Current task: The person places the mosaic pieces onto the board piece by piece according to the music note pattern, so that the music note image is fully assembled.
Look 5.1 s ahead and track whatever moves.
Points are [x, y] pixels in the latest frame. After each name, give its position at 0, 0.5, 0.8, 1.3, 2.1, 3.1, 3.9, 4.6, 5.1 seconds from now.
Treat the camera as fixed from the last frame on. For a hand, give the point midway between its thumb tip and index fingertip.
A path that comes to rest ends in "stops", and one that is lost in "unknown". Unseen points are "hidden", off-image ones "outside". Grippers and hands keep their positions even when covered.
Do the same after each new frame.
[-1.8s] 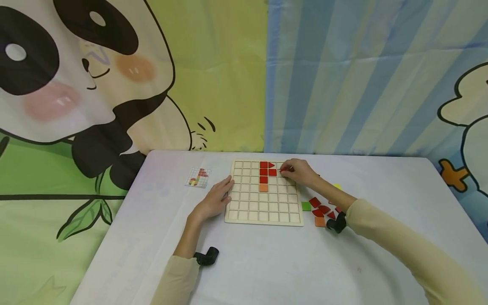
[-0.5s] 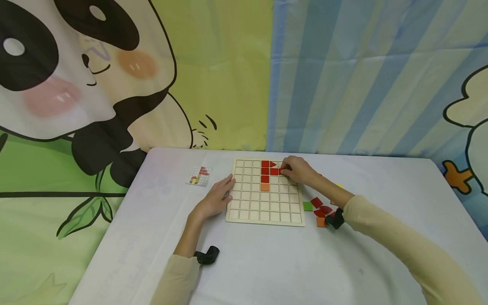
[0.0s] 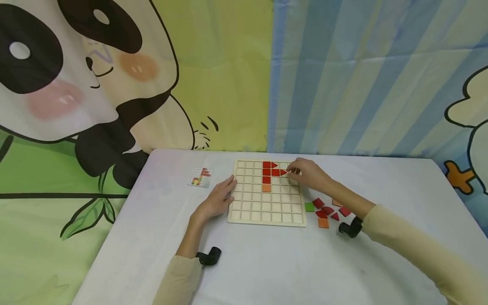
red square tile: [345, 211] [345, 211] [345, 211] [345, 211] [347, 206] [277, 182] stops
right hand: [287, 176] [329, 204] [342, 208] [345, 218] [346, 212] [275, 185] [273, 183] [305, 182] [325, 183]

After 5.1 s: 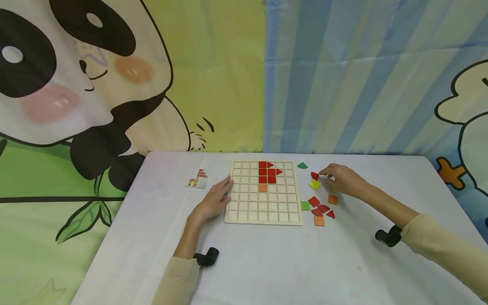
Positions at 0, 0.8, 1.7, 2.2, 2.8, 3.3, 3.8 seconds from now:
red square tile: [314, 202] [314, 202] [281, 182] stops
right hand: [320, 182] [314, 206] [280, 186] [280, 181] [284, 187] [329, 214] [330, 219]

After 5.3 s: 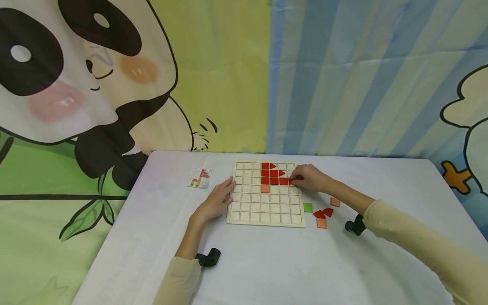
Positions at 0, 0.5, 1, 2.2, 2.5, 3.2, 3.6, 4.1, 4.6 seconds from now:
green square tile: [308, 208] [308, 208] [308, 208] [308, 207] [292, 199] [264, 199] stops
right hand: [290, 183] [290, 184] [304, 190] [307, 211] [291, 203] [262, 204] [264, 202] [264, 205] [303, 217]

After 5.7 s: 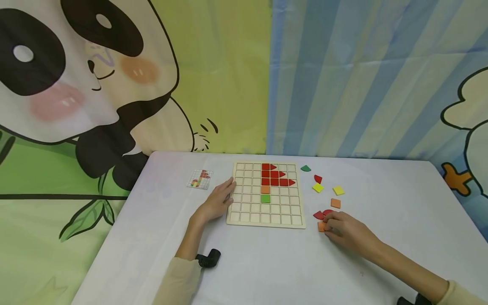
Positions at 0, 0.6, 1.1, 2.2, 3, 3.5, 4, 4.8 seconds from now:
orange square tile: [323, 227] [314, 223] [271, 210] [265, 207] stops
right hand: [325, 238] [314, 230] [269, 215] [263, 213] [283, 227] [329, 227] [341, 220] [327, 217]

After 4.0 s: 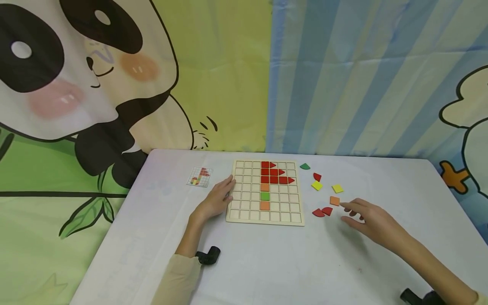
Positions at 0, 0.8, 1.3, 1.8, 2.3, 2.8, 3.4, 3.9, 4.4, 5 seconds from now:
red quarter-circle tile: [327, 211] [327, 211] [328, 210] [322, 206] [279, 216] [265, 215] stops
right hand: [339, 217] [326, 215] [325, 217] [317, 213] [277, 219] [262, 219] [260, 220] [260, 222] [274, 226] [336, 192]

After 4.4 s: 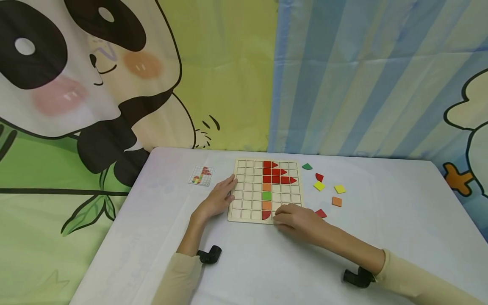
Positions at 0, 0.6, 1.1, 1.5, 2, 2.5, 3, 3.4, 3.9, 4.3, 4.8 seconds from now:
yellow square tile: [339, 189] [339, 189] [339, 189] [339, 188] [299, 200] [255, 218] stops
right hand: [276, 226] [339, 193] [340, 193] [340, 193] [299, 205] [255, 219] [254, 220] [252, 219] [255, 221] [275, 242] [319, 202]

